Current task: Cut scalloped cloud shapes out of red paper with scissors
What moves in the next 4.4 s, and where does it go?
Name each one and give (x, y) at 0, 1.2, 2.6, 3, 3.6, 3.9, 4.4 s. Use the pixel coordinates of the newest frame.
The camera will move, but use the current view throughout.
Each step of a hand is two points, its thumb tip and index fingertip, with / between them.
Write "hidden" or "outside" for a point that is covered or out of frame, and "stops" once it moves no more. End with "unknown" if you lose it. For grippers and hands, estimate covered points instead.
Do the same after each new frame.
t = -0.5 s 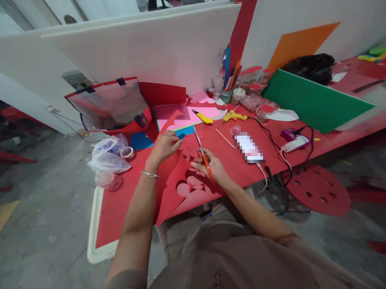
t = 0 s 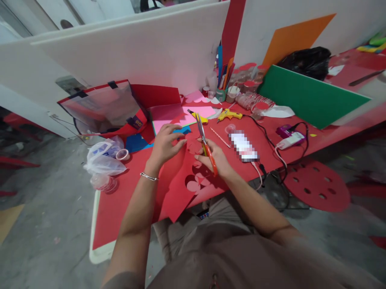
scissors with orange and yellow handles: (206, 145) (213, 130) hidden (197, 167) stops
large red paper sheet with cut-out holes: (180, 181) (194, 188) (188, 188) (186, 188) (188, 189) stops
left hand: (186, 140)/(185, 138) (192, 155)/(184, 158) (171, 153)/(175, 164) (180, 157)/(180, 167) (181, 157)/(180, 167) (182, 158)/(182, 165) (182, 156)/(184, 162)
right hand: (196, 156)/(196, 141) (200, 135)/(199, 132) (195, 172)/(188, 168) (198, 162)/(196, 155) (196, 158)/(194, 154) (194, 158)/(193, 155) (202, 142)/(198, 140)

